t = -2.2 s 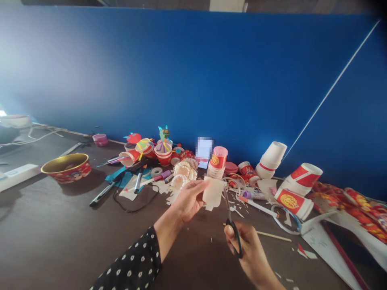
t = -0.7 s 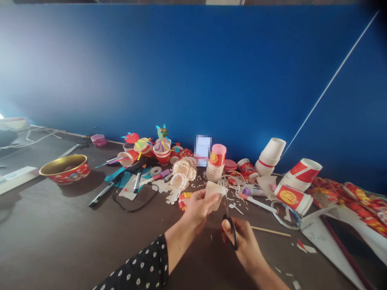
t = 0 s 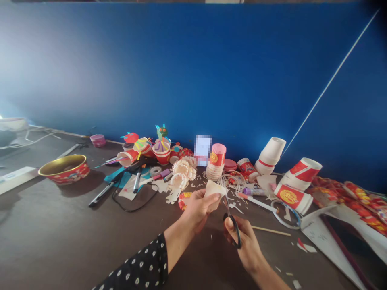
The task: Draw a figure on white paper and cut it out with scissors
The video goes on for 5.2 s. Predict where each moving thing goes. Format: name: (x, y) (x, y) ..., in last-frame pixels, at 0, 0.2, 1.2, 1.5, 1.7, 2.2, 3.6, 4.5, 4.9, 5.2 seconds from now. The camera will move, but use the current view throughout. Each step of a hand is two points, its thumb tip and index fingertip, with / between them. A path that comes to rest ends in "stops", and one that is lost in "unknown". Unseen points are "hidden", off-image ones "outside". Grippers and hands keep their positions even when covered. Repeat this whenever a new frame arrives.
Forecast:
white paper cutout: (215, 191) (215, 191) (215, 191) (215, 190) (214, 189) (212, 189) (205, 192) (206, 194) (211, 198) (214, 199)
black-handled scissors: (230, 214) (230, 214) (231, 215) (232, 216) (231, 217) (230, 218) (226, 221) (227, 221) (230, 221) (232, 220)
left hand: (222, 193)/(221, 196) (222, 193)/(221, 196) (223, 194)/(221, 198) (221, 195)/(221, 196) (220, 195)/(220, 195) (217, 196)/(215, 196) (209, 198)/(207, 197) (209, 188)/(204, 188) (214, 193)/(207, 192) (216, 193)/(209, 193)
right hand: (226, 217)/(231, 236) (226, 217)/(232, 236) (229, 218)/(230, 236) (230, 219)/(234, 240) (230, 219)/(235, 240) (229, 221)/(237, 240) (225, 227)/(237, 244) (225, 226)/(236, 243) (232, 225)/(237, 242) (235, 224)/(240, 243)

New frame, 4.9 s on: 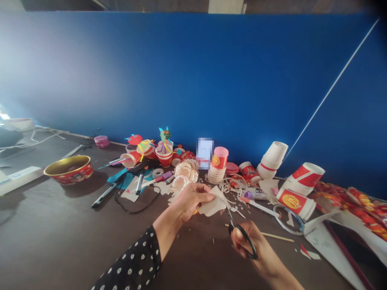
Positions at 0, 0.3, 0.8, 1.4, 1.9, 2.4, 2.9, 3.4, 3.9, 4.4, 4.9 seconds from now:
white paper cutout: (213, 201) (216, 202) (223, 206) (226, 213) (228, 215) (234, 215) (236, 214) (239, 210) (240, 203) stops
left hand: (217, 196)/(210, 195) (219, 197)/(211, 196) (224, 200)/(217, 200) (222, 196)/(217, 199) (222, 199)/(217, 201) (226, 202)/(220, 202) (227, 200)/(222, 202) stops
right hand: (235, 229)/(239, 247) (238, 228)/(243, 248) (239, 225)/(242, 244) (237, 230)/(240, 246) (244, 232)/(236, 237) (236, 234)/(236, 233) (233, 232)/(235, 232) (231, 230)/(236, 240) (231, 228)/(235, 241) stops

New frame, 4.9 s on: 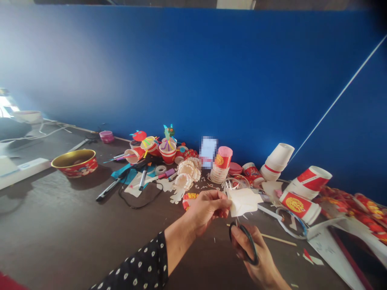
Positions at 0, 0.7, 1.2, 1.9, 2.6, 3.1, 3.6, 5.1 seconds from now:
white paper cutout: (244, 201) (243, 208) (239, 210) (237, 212) (234, 213) (226, 214) (220, 215) (218, 202)
black-handled scissors: (237, 223) (238, 224) (236, 225) (241, 226) (243, 228) (239, 226) (236, 225) (236, 222)
left hand: (234, 202)/(227, 204) (231, 202)/(225, 202) (228, 202)/(224, 201) (232, 201)/(225, 201) (231, 199)/(226, 199) (227, 200)/(222, 199) (222, 201)/(219, 198) (229, 197)/(227, 200)
right hand: (232, 227)/(238, 241) (233, 229)/(239, 244) (232, 230)/(238, 244) (231, 225)/(238, 237) (237, 232)/(235, 239) (233, 229)/(239, 248) (230, 231)/(244, 251) (230, 229)/(239, 246)

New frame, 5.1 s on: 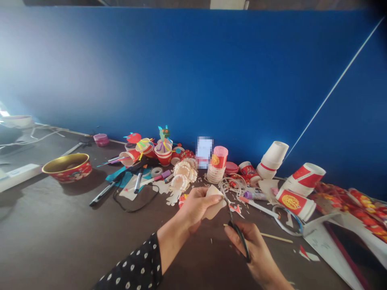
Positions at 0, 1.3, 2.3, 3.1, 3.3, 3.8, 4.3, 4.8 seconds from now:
white paper cutout: (213, 202) (204, 202) (212, 191) (214, 193) (214, 193) (213, 192) (214, 190) (217, 188)
left hand: (224, 197)/(223, 200) (215, 201)/(212, 201) (222, 194)/(220, 197) (224, 198)/(222, 204) (224, 200)/(222, 205) (223, 198)/(222, 204) (222, 200)/(220, 202) (220, 196)/(214, 202)

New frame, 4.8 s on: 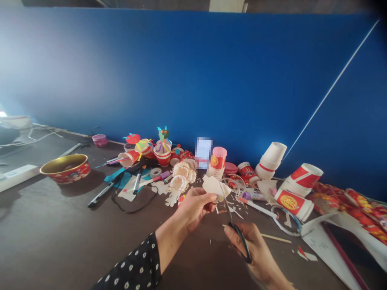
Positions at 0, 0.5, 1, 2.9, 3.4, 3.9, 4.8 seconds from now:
white paper cutout: (216, 188) (217, 187) (218, 187) (221, 195) (219, 200) (224, 203) (225, 204)
left hand: (219, 196)/(213, 202) (219, 194)/(215, 200) (218, 193)/(214, 199) (217, 191)/(218, 194) (221, 195)/(214, 197) (224, 200)/(215, 201) (225, 200)/(216, 203)
right hand: (225, 226)/(238, 246) (224, 227)/(236, 248) (224, 227)/(236, 247) (233, 224)/(241, 244) (229, 227)/(241, 247) (232, 227)/(241, 243) (233, 227)/(240, 244)

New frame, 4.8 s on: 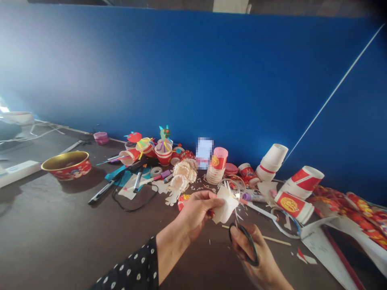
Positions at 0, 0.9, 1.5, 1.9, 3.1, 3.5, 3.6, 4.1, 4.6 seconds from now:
white paper cutout: (225, 205) (231, 207) (230, 207) (230, 207) (218, 204) (215, 203) (213, 203) (205, 204) (217, 191)
black-handled scissors: (238, 225) (236, 225) (236, 224) hidden hidden (232, 225) (231, 226) (227, 228) (234, 220)
left hand: (225, 201)/(217, 203) (228, 205)/(219, 210) (227, 203)/(218, 207) (227, 200)/(220, 204) (224, 196)/(221, 199) (221, 197)/(218, 198) (220, 197)/(217, 197) (214, 199)/(211, 199) (225, 197)/(225, 203)

